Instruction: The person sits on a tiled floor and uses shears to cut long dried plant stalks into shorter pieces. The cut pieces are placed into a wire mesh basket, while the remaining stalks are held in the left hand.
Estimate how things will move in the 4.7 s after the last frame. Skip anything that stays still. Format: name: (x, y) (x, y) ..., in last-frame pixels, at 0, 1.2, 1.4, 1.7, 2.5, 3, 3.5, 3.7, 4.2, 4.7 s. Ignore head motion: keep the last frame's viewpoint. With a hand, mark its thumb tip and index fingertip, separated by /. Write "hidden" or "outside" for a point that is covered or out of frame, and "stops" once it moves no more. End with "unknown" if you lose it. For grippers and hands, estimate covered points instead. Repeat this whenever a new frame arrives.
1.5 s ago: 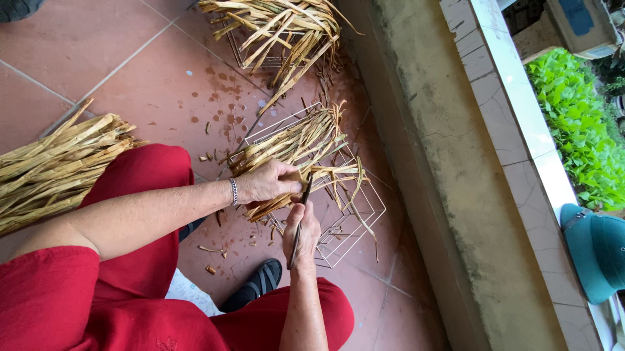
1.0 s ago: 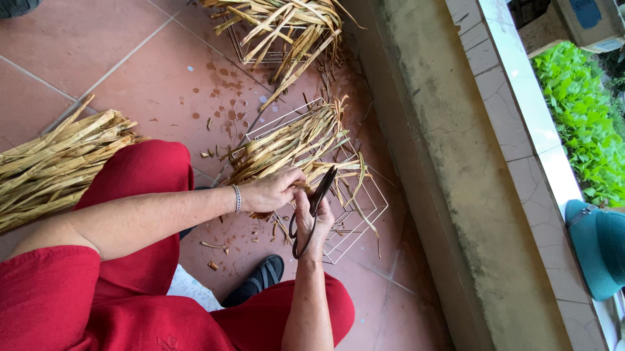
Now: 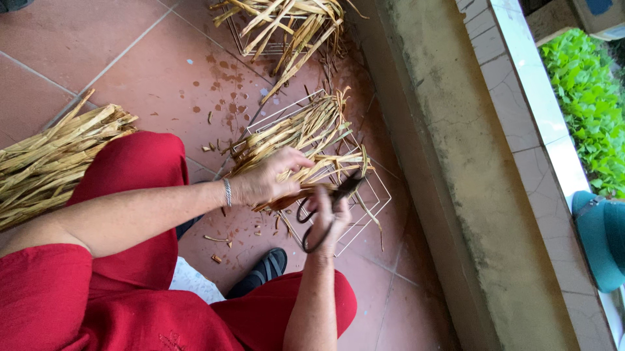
black metal shears: (330, 205) (232, 289) (234, 279) (296, 228) (316, 225) (304, 226) (332, 219) (336, 214) (352, 193) (352, 203)
long brownish dried stalk: (291, 195) (261, 176) (255, 174) (242, 185) (240, 189) (240, 193) (226, 167) (199, 121) (30, 88) outside
left hand: (291, 186)/(302, 170) (283, 94)/(291, 106) (294, 115)/(301, 125) (296, 150)/(296, 160) (287, 177)/(290, 177) (286, 195)/(286, 192) (266, 136)/(267, 139) (227, 76)/(228, 70) outside outside
right hand: (319, 189)/(319, 187) (224, 297)/(232, 290) (220, 290)/(231, 276) (301, 218)/(282, 211) (323, 216)/(306, 210) (301, 215)/(301, 209) (338, 209)/(324, 205) (341, 201)/(329, 198) (353, 175)/(343, 177) (350, 185)/(347, 190)

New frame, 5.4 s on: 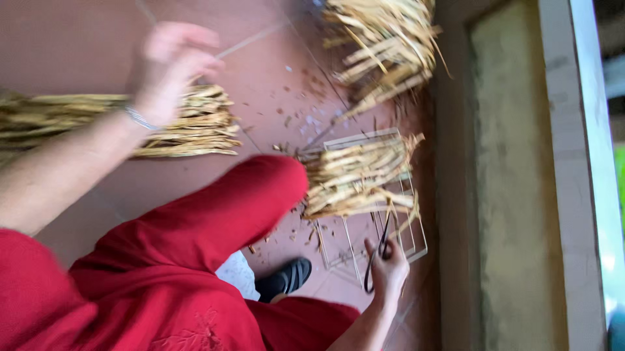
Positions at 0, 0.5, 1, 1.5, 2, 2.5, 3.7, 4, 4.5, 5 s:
black metal shears: (380, 250) (379, 263) (375, 278) (377, 275) (376, 273) (385, 277) (362, 263) (362, 259) stops
long pale tan dried stalk: hidden hidden hidden hidden (328, 216) (368, 219) (352, 228) (350, 231) (345, 230) (353, 243)
left hand: (202, 58)/(204, 38) outside outside (315, 203)/(312, 209) (298, 230)/(302, 229) (372, 235)/(385, 222) (374, 232)/(375, 231) (373, 229)/(374, 231) (366, 229)/(369, 230) (366, 247)/(370, 241)
right hand: (366, 243)/(385, 241) (366, 258)/(384, 254) (362, 270)/(380, 267) (367, 266)/(384, 267) (365, 264)/(384, 263) (387, 266)/(390, 249) (360, 249)/(377, 237) (361, 249)/(367, 240) (365, 247)/(373, 234) (372, 238)/(356, 240)

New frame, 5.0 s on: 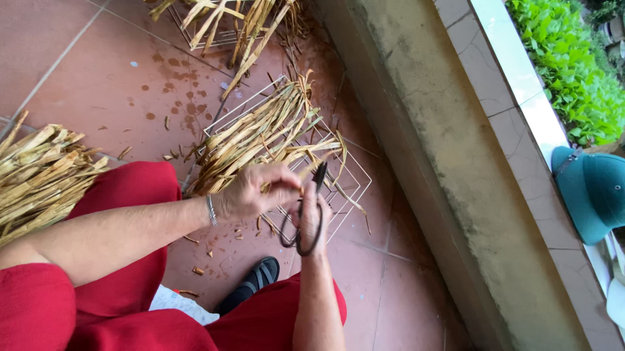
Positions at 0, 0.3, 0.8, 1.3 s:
black metal shears: (309, 205) (308, 205) (224, 267) (232, 255)
long pale tan dried stalk: (289, 200) (278, 231) (227, 220) (225, 221)
left hand: (295, 197)/(296, 190) (279, 174)/(286, 183) (276, 138)/(277, 148) (265, 109)/(269, 116)
right hand: (311, 185)/(299, 194) (290, 194)/(297, 190) (212, 282)/(213, 265) (227, 273)/(232, 259)

